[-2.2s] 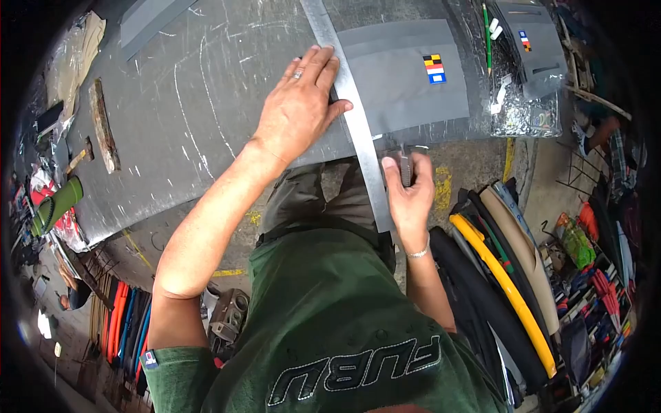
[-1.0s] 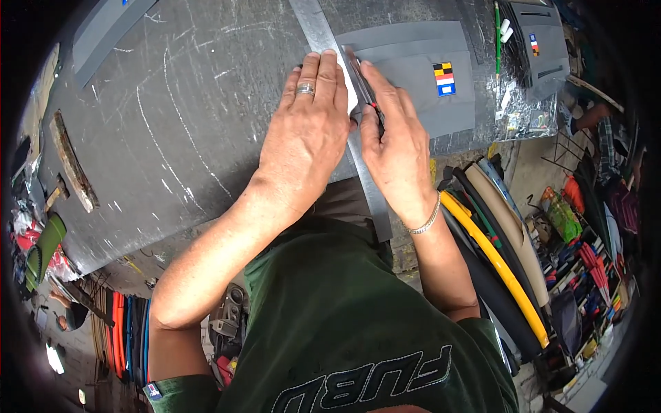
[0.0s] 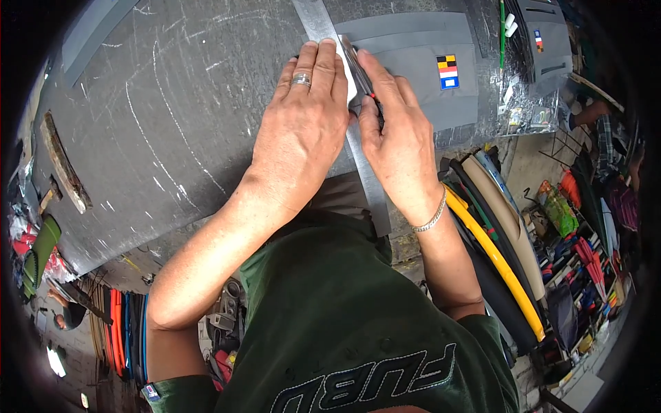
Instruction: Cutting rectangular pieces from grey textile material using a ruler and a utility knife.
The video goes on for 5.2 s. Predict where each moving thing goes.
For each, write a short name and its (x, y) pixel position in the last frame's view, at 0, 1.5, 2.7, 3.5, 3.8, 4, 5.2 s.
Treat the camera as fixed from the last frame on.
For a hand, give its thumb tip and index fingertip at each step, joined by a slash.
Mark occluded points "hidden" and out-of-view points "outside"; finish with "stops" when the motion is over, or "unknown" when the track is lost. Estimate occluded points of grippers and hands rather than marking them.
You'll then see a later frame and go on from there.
long metal ruler: (349, 101) (357, 129) (361, 130) (358, 131) (357, 131) (358, 132) hidden
utility knife: (360, 77) (496, 78) (342, 18) (338, 25) (339, 26) (340, 28) hidden
left hand: (336, 102)/(336, 59) (348, 105)/(336, 53) stops
right hand: (374, 105)/(368, 58) (561, 56)/(504, 24) outside stops

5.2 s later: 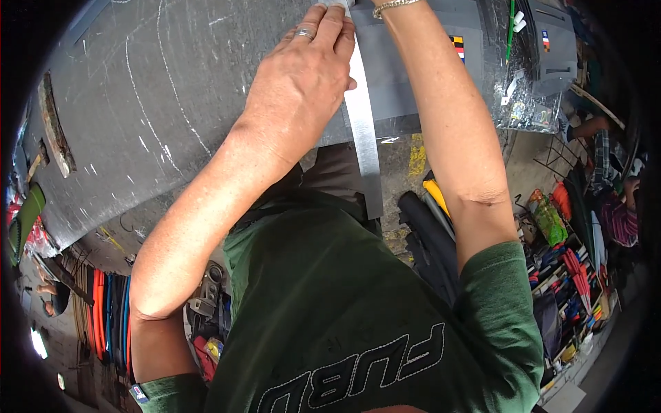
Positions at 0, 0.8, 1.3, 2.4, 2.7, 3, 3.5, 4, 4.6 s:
long metal ruler: hidden (358, 110) (210, 32) (218, 34) stops
utility knife: hidden hidden (446, 146) (522, 69) stops
grey textile panel with flag patch: (397, 62) (397, 62) (397, 62) (424, 69) (424, 76) (404, 68) (392, 58) (381, 58) (367, 52)
narrow dark grey textile strip: hidden hidden hidden hidden hidden (344, 15) (441, 6) (536, 38) hidden

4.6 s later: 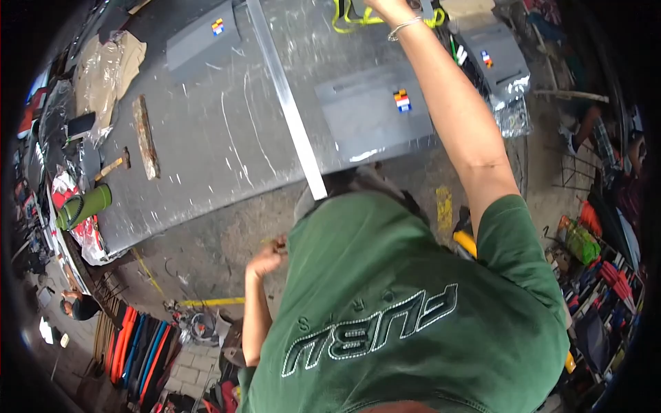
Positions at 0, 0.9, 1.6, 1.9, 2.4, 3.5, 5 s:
grey textile panel with flag patch: (374, 110) (378, 121) (375, 119) (364, 118) (330, 119) (209, 190) (247, 142)
left hand: (292, 255)/(295, 240) (321, 258)/(311, 241) (321, 257)/(321, 242) (277, 208)/(273, 200) (287, 88)/(295, 88) (111, 70)/(131, 28) (204, 110)/(203, 104)
right hand: outside (355, 94)/(355, 87) (354, 97)/(355, 92) (348, 92)/(349, 83) (348, 86)/(348, 65) unknown

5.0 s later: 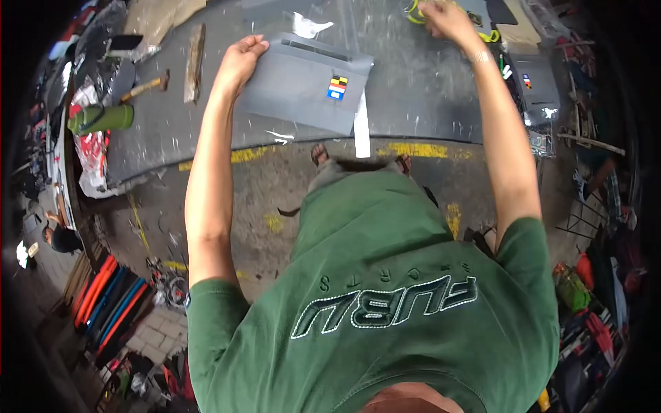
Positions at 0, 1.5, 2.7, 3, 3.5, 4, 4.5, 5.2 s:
long metal ruler: (362, 119) (469, 105) (434, 104) (434, 104) (434, 104) (434, 104) (434, 104) (448, 107)
utility knife: (515, 95) (515, 95) (513, 103) (519, 103) (523, 102) (531, 99) (576, 162) (522, 175)
grey textile panel with flag patch: (305, 85) (398, 92) (414, 94) stops
left hand: (275, 40)/(272, 38) (335, 89)/(337, 90) (342, 83)/(345, 65) (383, 92)/(389, 76) (418, 107)/(419, 71) (418, 108)/(416, 69) (425, 116)/(420, 68) (437, 111)/(432, 68)
right hand: (425, 13)/(430, 16) (467, 184)/(469, 198) (500, 101)/(512, 92) (504, 92)/(509, 93) (500, 89)/(508, 88) (514, 96)/(522, 97) (541, 181)/(539, 158) (483, 179)/(488, 170)

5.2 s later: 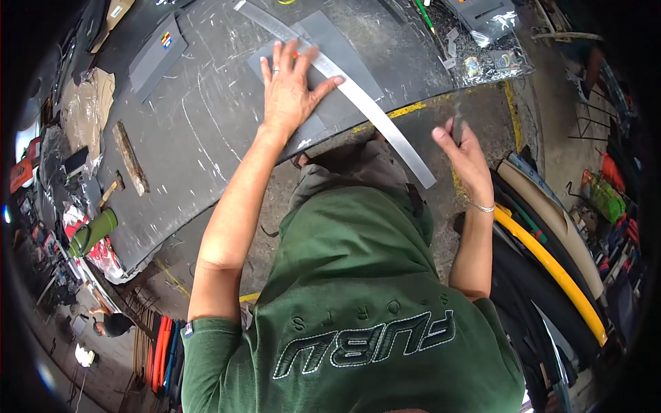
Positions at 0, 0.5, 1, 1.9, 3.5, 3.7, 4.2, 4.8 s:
long metal ruler: (343, 83) (345, 80) (349, 82) (352, 77) (356, 83) (356, 83) (360, 82) (359, 87)
utility knife: (458, 126) (405, 137) (403, 137) (398, 115) (399, 103) stops
left hand: (345, 87)/(313, 47) (345, 80)/(298, 29) (344, 76)/(310, 30) (339, 73)/(315, 33) (347, 76)/(314, 28) stops
right hand: (436, 134)/(442, 117) (399, 144)/(404, 143) (390, 148)/(393, 151) (383, 126)/(388, 133) (380, 116)/(386, 125) (381, 116)/(386, 121) (381, 113)/(387, 122) (383, 112)/(389, 126)

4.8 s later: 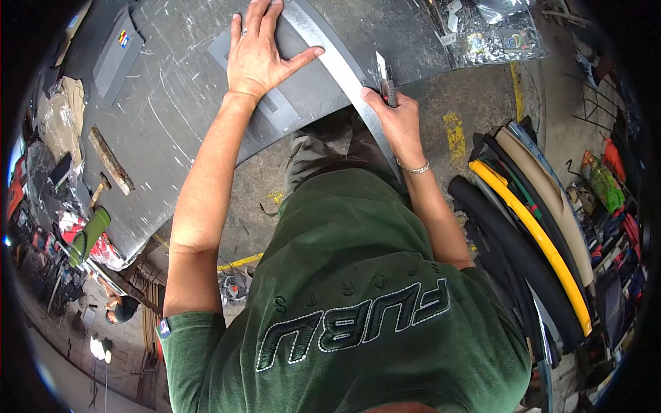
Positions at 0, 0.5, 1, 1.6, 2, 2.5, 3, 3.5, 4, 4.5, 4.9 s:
utility knife: (387, 82) (386, 83) (394, 93) (396, 101) (395, 100) (396, 92) (385, 76) (384, 72) stops
right hand: (367, 90)/(374, 103) (367, 92)/(375, 103) (371, 99)/(379, 110) (372, 103)/(383, 119) (372, 102)/(382, 118) (372, 100)/(377, 105) (367, 88)/(370, 96) (366, 87)/(365, 87) (369, 86)/(370, 95) stops

